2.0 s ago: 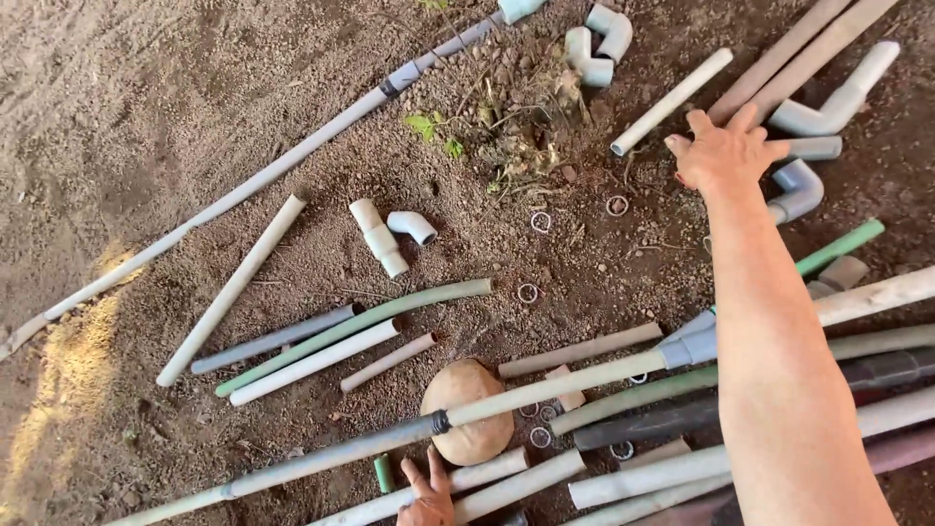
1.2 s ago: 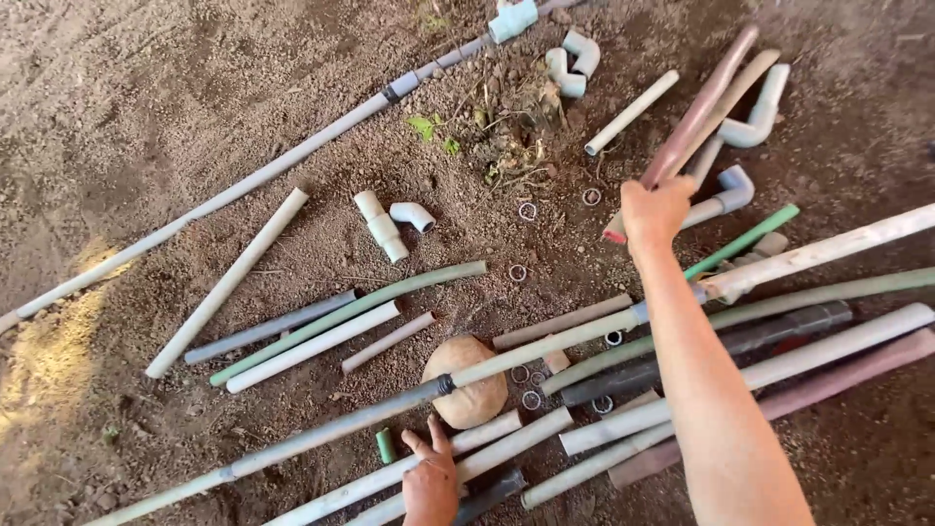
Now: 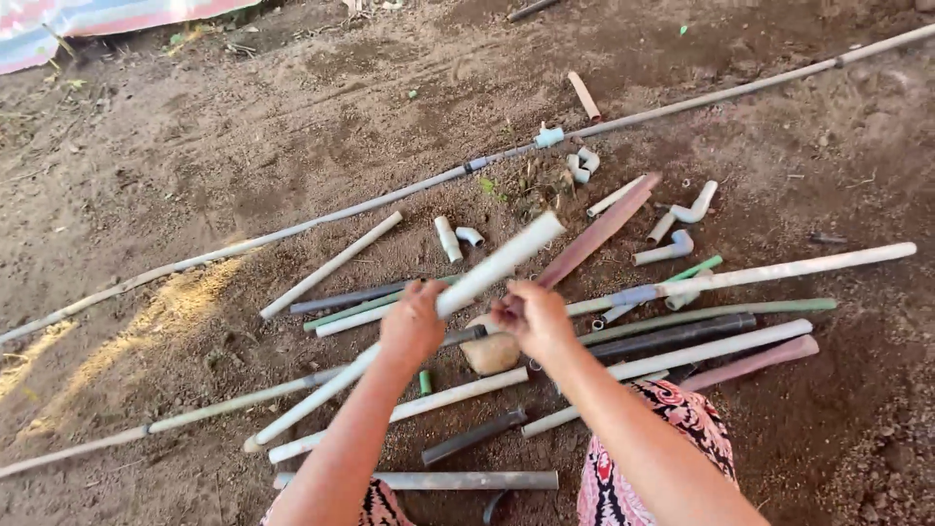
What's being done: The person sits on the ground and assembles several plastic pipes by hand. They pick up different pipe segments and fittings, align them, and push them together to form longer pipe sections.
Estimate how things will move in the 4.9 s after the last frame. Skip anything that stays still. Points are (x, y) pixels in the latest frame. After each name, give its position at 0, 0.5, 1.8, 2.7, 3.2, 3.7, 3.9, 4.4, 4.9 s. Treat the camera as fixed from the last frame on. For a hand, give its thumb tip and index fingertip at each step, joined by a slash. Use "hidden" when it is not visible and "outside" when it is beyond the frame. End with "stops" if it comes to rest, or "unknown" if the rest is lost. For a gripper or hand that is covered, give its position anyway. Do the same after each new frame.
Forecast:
maroon plastic pipe: (587, 244) (584, 244) (740, 177) (739, 200) (756, 217) (743, 197) (751, 218) (751, 213) (759, 181)
long white pipe with elbow: (402, 333) (469, 353) (412, 365) (401, 375) (406, 382) (412, 353) (408, 354) (419, 357) (429, 363)
left hand: (446, 318)/(448, 291) (518, 352)/(518, 315) (478, 376)/(473, 352) (476, 370)/(472, 342) (482, 375)/(479, 346) (465, 352)/(466, 326) (466, 351)/(468, 326) (474, 357)/(479, 332) (480, 359)/(482, 339)
right hand: (511, 292)/(518, 287) (562, 244)/(544, 281) (593, 239)/(601, 254) (595, 245)/(607, 257) (609, 240)/(617, 254) (578, 253)/(587, 244) (597, 245)/(602, 238) (591, 243)/(598, 238) (591, 256)/(597, 249)

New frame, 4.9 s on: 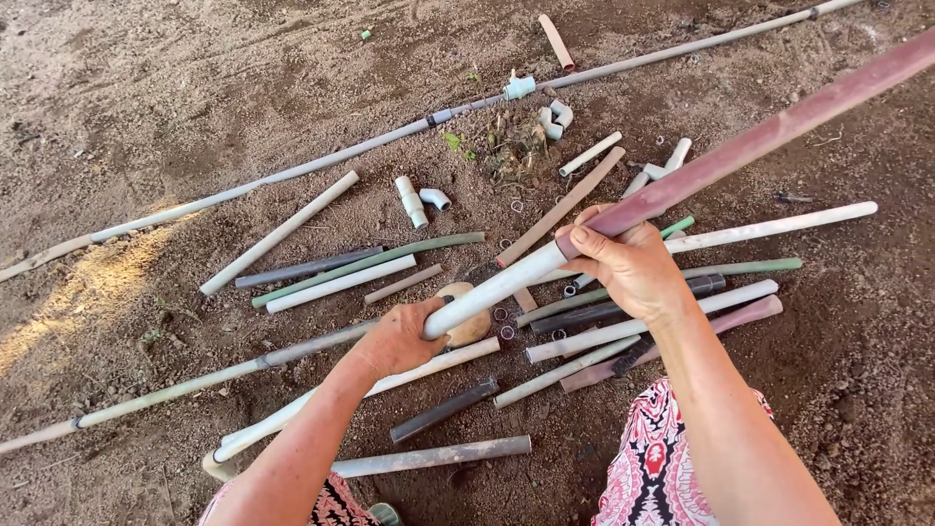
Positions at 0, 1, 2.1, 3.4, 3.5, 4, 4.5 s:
maroon plastic pipe: (760, 142) (715, 174) (620, 153) (643, 142) (646, 141) (649, 100) (605, 219)
long white pipe with elbow: (392, 352) (379, 351) (364, 353) (373, 368) (370, 367) (318, 370) (276, 375)
left hand: (448, 344)/(449, 322) (460, 318)/(457, 292) (445, 323)/(445, 284) (459, 341)/(453, 315) (458, 341)/(452, 315) (444, 300)/(433, 272) (419, 293)/(397, 255)
right hand: (570, 230)/(576, 221) (521, 253)/(533, 244) (446, 310)/(450, 306) (507, 266)/(510, 254) (504, 269)/(508, 258) (529, 268)/(541, 250) (676, 219)/(661, 207)

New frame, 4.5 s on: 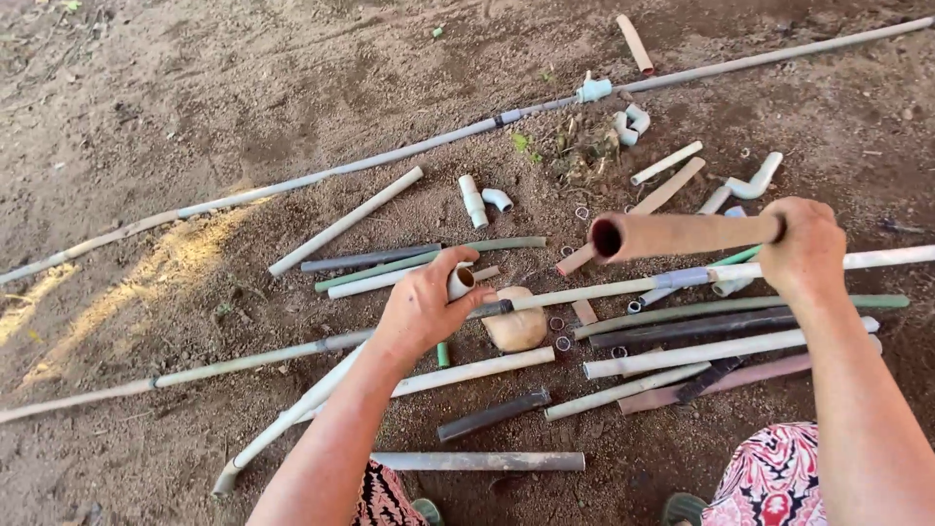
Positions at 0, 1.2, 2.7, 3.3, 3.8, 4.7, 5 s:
maroon plastic pipe: (690, 234) (700, 204) (716, 160) (706, 219) (714, 216) (700, 199) (695, 236)
long white pipe with elbow: (351, 365) (387, 376) (366, 381) (364, 384) (367, 379) (371, 373) (370, 371)
left hand: (495, 298)/(474, 257) (525, 314)/(520, 283) (516, 313)/(497, 294) (507, 318)/(493, 294) (504, 319)/(492, 299) (510, 332)/(500, 305) (508, 337)/(498, 310)
right hand: (776, 240)/(759, 226) (677, 209)/(670, 212) (513, 272)/(518, 261) (506, 292)/(509, 278) (506, 299)/(500, 280) (503, 318)/(494, 301) (495, 317)/(496, 299)

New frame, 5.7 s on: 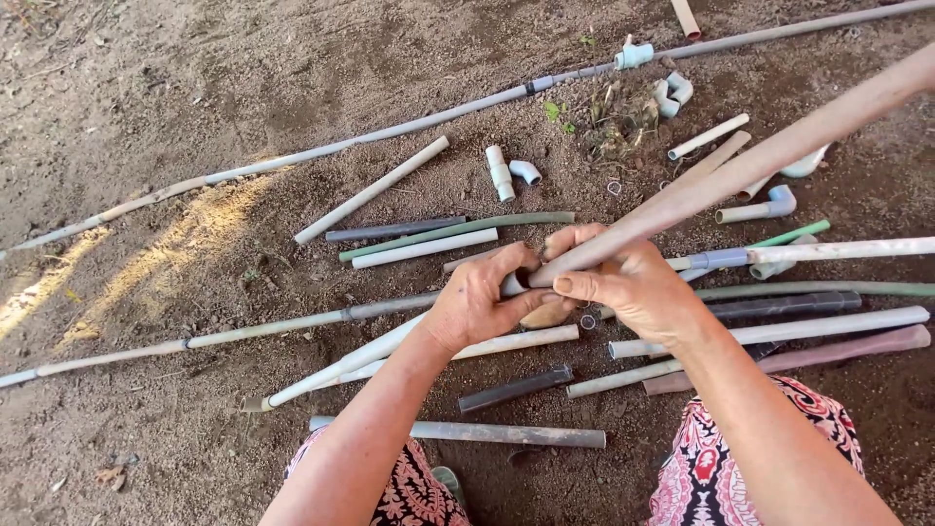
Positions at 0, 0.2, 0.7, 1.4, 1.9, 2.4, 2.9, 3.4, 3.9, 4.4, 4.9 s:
maroon plastic pipe: (752, 165) (765, 186) (762, 140) (765, 160) (795, 154) (789, 163) (791, 174) (764, 149) (786, 192) (775, 270) hidden
long white pipe with elbow: (390, 342) (393, 345) (395, 345) (398, 346) (397, 350) (396, 353) (396, 354) (401, 355) (388, 376) (342, 405) (337, 396)
left hand: (551, 302)/(534, 272) (556, 312)/(539, 272) (546, 301)/(534, 264) (543, 295)/(537, 265) (531, 301)/(532, 277) (535, 307)/(538, 287) (536, 304)/(540, 285) (542, 321)/(538, 280) (556, 355)/(546, 337) (518, 390)/(525, 364) (519, 381)/(515, 350)
right hand: (548, 289)/(544, 261) (556, 290)/(554, 271) (559, 262)/(561, 264) (544, 262)/(547, 254) (543, 274)/(546, 264) (541, 284)/(544, 271) (537, 293)/(542, 277) (539, 295)/(547, 281) (650, 213)/(667, 218) (758, 232)/(766, 233) (799, 249)/(794, 251)

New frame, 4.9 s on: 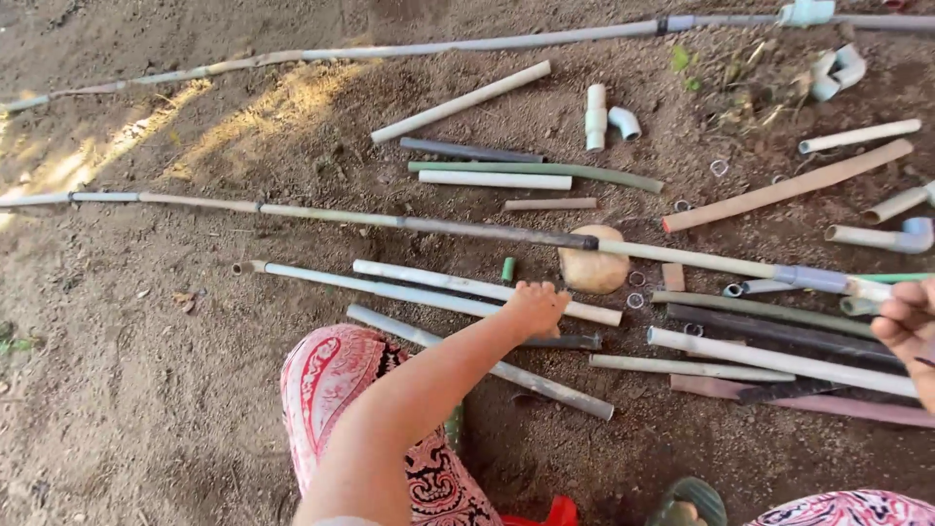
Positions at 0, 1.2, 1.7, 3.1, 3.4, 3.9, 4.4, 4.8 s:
maroon plastic pipe: hidden (523, 313) (522, 274) outside outside outside outside outside
dirty grey pipe: (489, 365) (489, 365) (489, 365) (487, 246) (483, 240) (473, 256) (473, 266) (478, 264)
left hand: (558, 329)/(564, 299) (524, 302)/(534, 254) (537, 331)/(537, 286) (560, 264)/(566, 231) (560, 255)/(570, 226) (559, 269)/(570, 240) (565, 276)/(577, 249) (564, 277)/(577, 251)
right hand: (933, 289)/(925, 290) (578, 404)/(592, 375) (581, 383)/(599, 360) (705, 189)/(703, 207) (713, 190)/(714, 207) (715, 200)/(721, 219) (731, 202)/(734, 218) (717, 208)/(723, 217)

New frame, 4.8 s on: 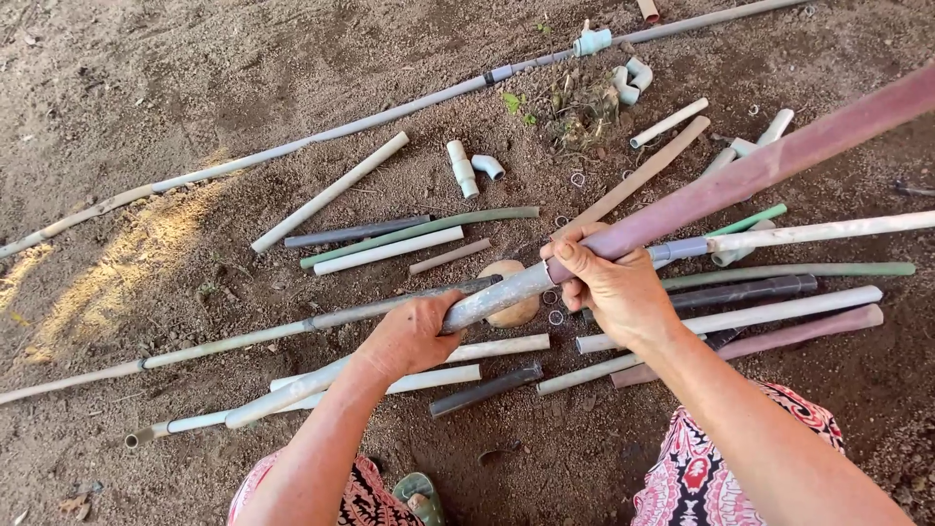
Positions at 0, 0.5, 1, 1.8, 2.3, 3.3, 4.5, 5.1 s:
maroon plastic pipe: (760, 169) (749, 162) (762, 186) (772, 196) (788, 186) (790, 209) (790, 187) (784, 188)
dirty grey pipe: (392, 343) (404, 343) (412, 352) (410, 355) (416, 355) (397, 363) (394, 368) (459, 348)
left hand: (461, 338)/(466, 307) (470, 342)/(478, 312) (475, 342)/(478, 313) (472, 348)/(472, 317) (477, 344)/(479, 315) (482, 340)/(483, 308) (523, 326)/(517, 305) (547, 333)/(537, 306)
right hand: (552, 240)/(561, 244) (568, 264)/(557, 239) (573, 272)/(561, 248) (571, 283)/(567, 264) (574, 285)/(574, 267) (584, 234)/(554, 234) (570, 256)/(541, 259) (543, 283)/(524, 280)

